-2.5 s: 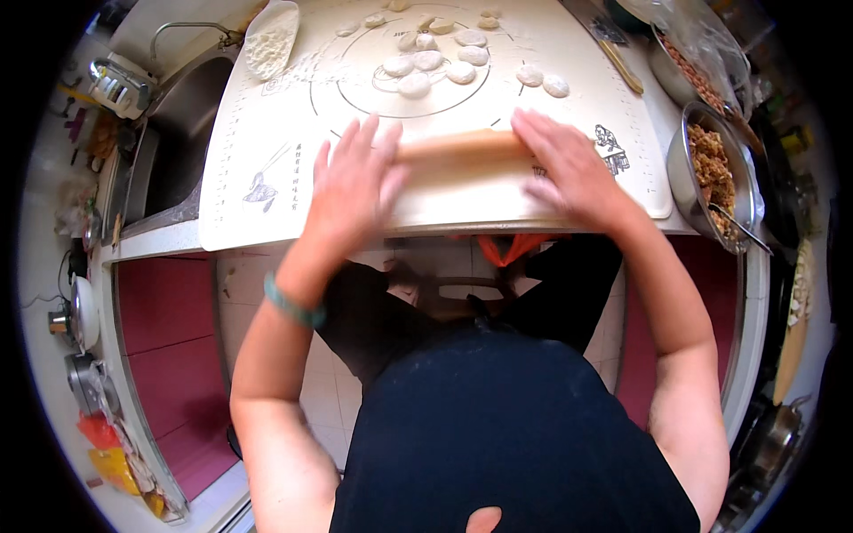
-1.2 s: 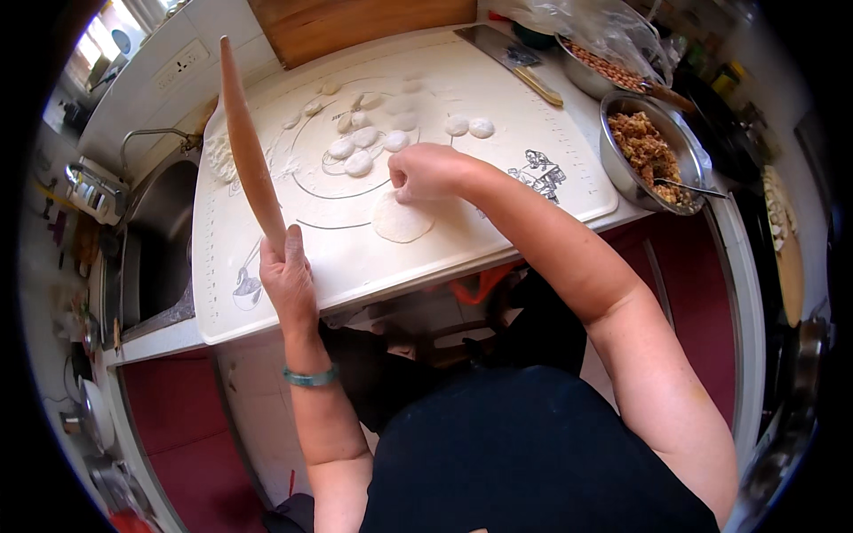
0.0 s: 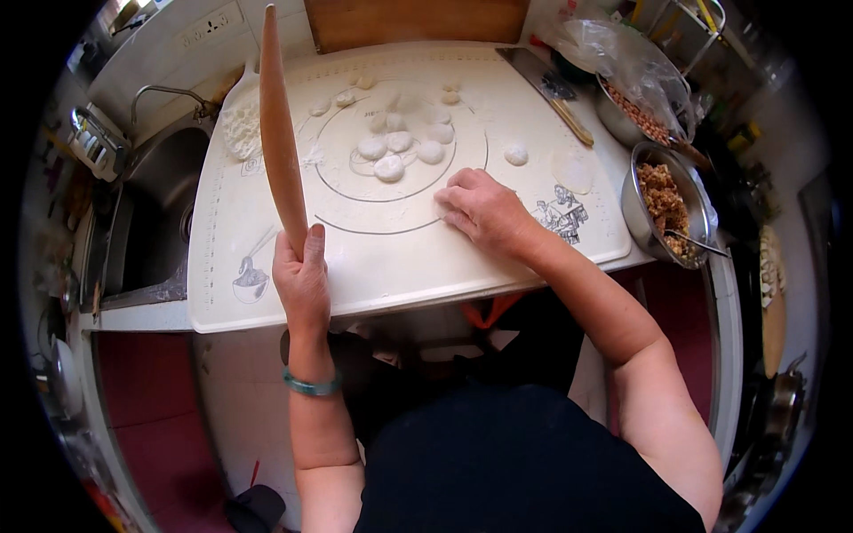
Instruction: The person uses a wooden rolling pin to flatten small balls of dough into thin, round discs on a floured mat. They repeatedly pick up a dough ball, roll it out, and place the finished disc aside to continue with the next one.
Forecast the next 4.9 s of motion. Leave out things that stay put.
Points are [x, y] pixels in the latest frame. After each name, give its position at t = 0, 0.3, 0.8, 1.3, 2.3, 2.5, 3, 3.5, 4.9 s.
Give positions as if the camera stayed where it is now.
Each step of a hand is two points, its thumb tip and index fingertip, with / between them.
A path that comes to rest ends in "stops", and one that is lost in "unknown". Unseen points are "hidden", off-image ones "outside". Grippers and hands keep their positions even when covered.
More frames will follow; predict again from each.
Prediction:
wooden rolling pin: [281, 153] [271, 154] [216, 183] [182, 193] [184, 195] [184, 199] [182, 201] [187, 197] [193, 197]
left hand: [313, 224]/[314, 230] [307, 226]/[311, 233] [266, 232]/[277, 242] [235, 248]/[247, 256] [234, 243]/[244, 247] stops
right hand: [448, 215]/[441, 196] [470, 109]/[482, 95] [371, 180]/[360, 140] [302, 142]/[302, 119] [296, 194]/[293, 162] [311, 255]/[299, 219] [310, 284]/[304, 225] [317, 250]/[316, 197] [394, 276]/[365, 260]

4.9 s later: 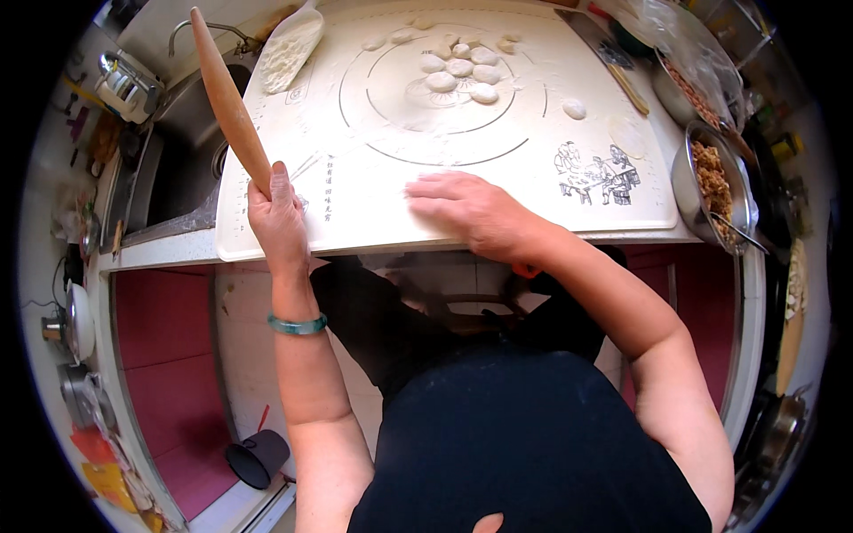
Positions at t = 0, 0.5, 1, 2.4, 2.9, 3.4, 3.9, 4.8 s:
wooden rolling pin: [233, 117] [239, 108] [426, 97] [339, 95] [357, 94] [476, 163] [493, 155] [490, 154]
left hand: [274, 163]/[282, 175] [281, 162]/[288, 176] [419, 159]/[427, 167] [363, 152]/[373, 161] [373, 162]/[375, 173] [416, 212]/[394, 199] [423, 164]/[413, 125] [426, 177]/[413, 128]
right hand: [442, 212]/[414, 192] [464, 192]/[460, 146] [497, 195]/[478, 167] [497, 179]/[494, 164] [517, 171]/[507, 152] [555, 187]/[550, 139] [546, 181]/[559, 126] [542, 185]/[557, 120]

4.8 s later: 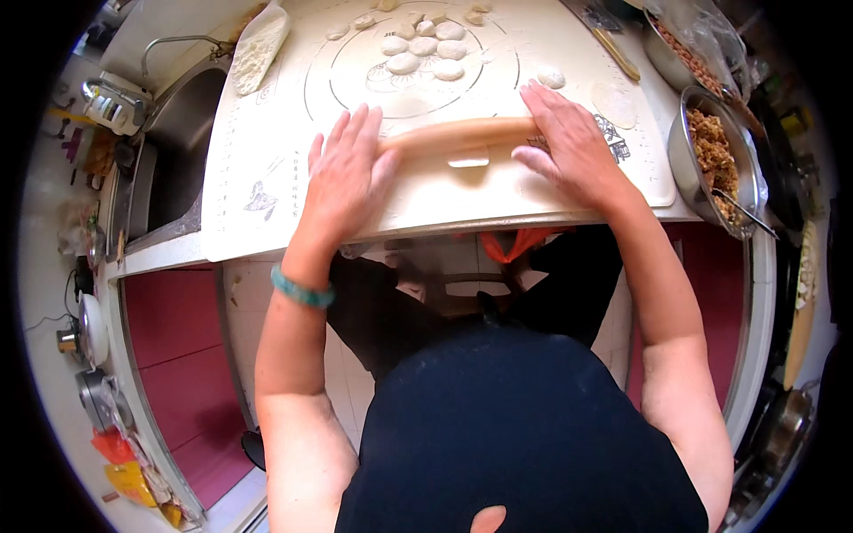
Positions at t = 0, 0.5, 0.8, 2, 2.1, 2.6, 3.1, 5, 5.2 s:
wooden rolling pin: [456, 135] [458, 133] [464, 157] [402, 87] [406, 86] [405, 86] [456, 171] [466, 183] [455, 129]
left hand: [390, 164]/[375, 116] [392, 160]/[379, 111] [395, 200]/[392, 151] [422, 136]/[437, 142] [424, 137]/[436, 142] [394, 161]/[394, 168] [390, 222]/[371, 167] [396, 235]/[385, 174] [389, 155]/[373, 106]
right hand: [515, 164]/[530, 93] [515, 157]/[527, 94] [529, 183]/[536, 124] [489, 174]/[481, 132] [494, 180]/[484, 139] [522, 138]/[519, 88] [527, 189]/[535, 121] [533, 242]/[552, 158] [519, 174]/[535, 104]

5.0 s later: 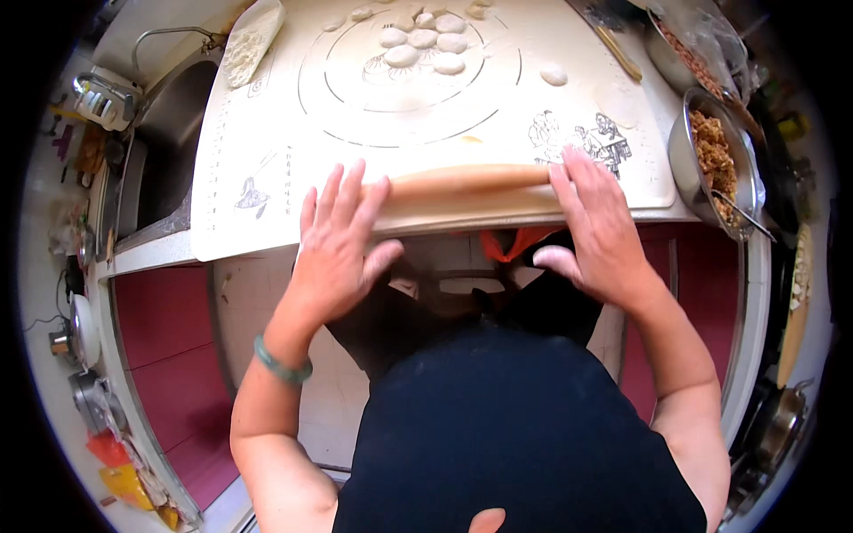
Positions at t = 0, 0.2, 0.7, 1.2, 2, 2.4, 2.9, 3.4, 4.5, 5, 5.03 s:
wooden rolling pin: [464, 180] [452, 124] [448, 132] [450, 131] [373, 96] [360, 107] [448, 85] [396, 112] [451, 136] [454, 142] [457, 155]
left hand: [390, 235]/[379, 170] [383, 150]/[366, 99] [386, 167]/[366, 110] [380, 153]/[372, 107] [331, 172]/[318, 175] [328, 178]/[312, 181] [394, 166]/[427, 198] [354, 193]/[340, 204] [383, 167]/[372, 113] [390, 175]/[379, 120] [394, 200]/[383, 141]
right hand: [533, 241]/[555, 155] [519, 171]/[536, 98] [522, 179]/[540, 107] [512, 146]/[532, 96] [466, 173]/[464, 120] [412, 163]/[414, 121] [468, 53]/[411, 57] [479, 198]/[467, 152] [518, 181]/[526, 109] [513, 185]/[520, 108] [518, 209]/[524, 126]

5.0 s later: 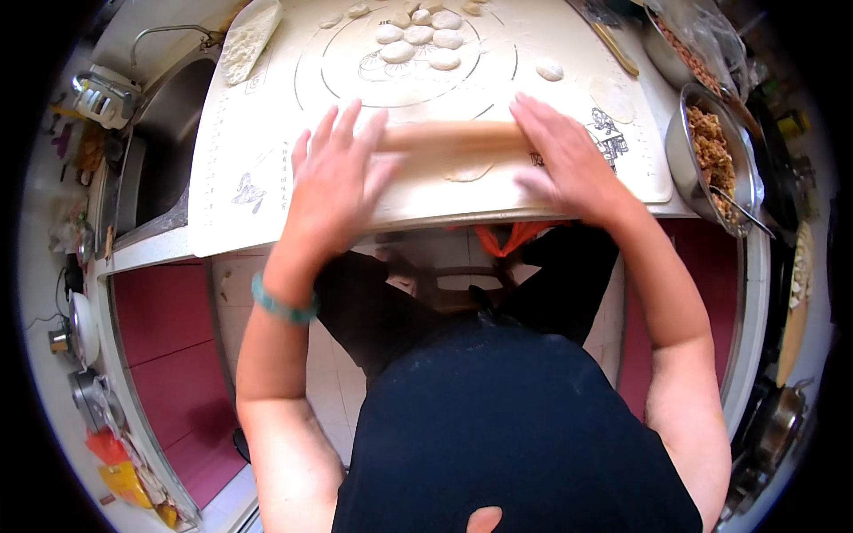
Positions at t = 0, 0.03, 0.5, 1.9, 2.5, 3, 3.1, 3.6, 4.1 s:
wooden rolling pin: [450, 137] [453, 150] [453, 148] [449, 135] [454, 181] [456, 189] [454, 173] [446, 171] [448, 156]
left hand: [387, 170]/[376, 115] [391, 195]/[380, 136] [390, 174]/[377, 119] [393, 168]/[377, 112] [395, 232]/[382, 166] [401, 248]/[388, 182] [395, 228]/[382, 166] [390, 220]/[378, 157] [391, 197]/[376, 138]
right hand: [509, 180]/[516, 103] [513, 203]/[520, 121] [514, 202]/[522, 118] [512, 169]/[515, 99] [519, 243]/[525, 155] [522, 246]/[527, 159] [516, 230]/[521, 142] [513, 232]/[518, 143] [509, 200]/[516, 119]

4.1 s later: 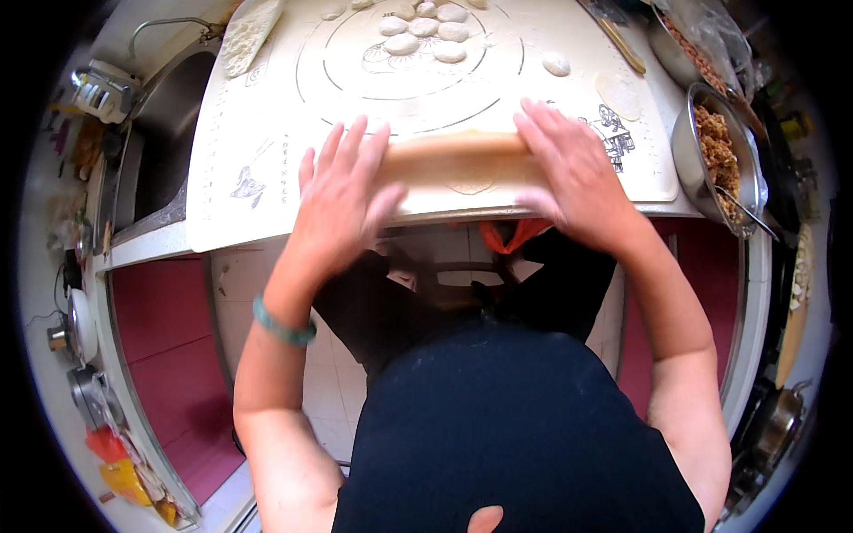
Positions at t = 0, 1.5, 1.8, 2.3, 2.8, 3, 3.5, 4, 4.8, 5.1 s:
wooden rolling pin: [453, 149] [461, 128] [466, 143] [467, 144] [463, 139] [465, 141] [460, 148] [439, 109] [344, 29] [352, 25]
small round dough piece: [469, 165] [469, 165] [469, 165] [469, 165] [469, 165] [469, 165] [469, 165] [469, 165] [492, 138] [591, 59]
left hand: [393, 190]/[378, 130] [405, 178]/[393, 136] [397, 189]/[387, 130] [396, 193]/[386, 135] [403, 182]/[381, 125] [406, 182]/[384, 123] [400, 189]/[378, 128] [390, 140]/[373, 125] [309, 115]/[331, 124] [309, 117]/[332, 127]
right hand: [515, 196]/[523, 113] [522, 142]/[530, 83] [536, 191]/[547, 115] [536, 202]/[548, 120] [530, 190]/[542, 107] [530, 190]/[540, 113] [526, 195]/[534, 116] [508, 111]/[513, 88] [506, 113]/[504, 107] [596, 46]/[588, 29]

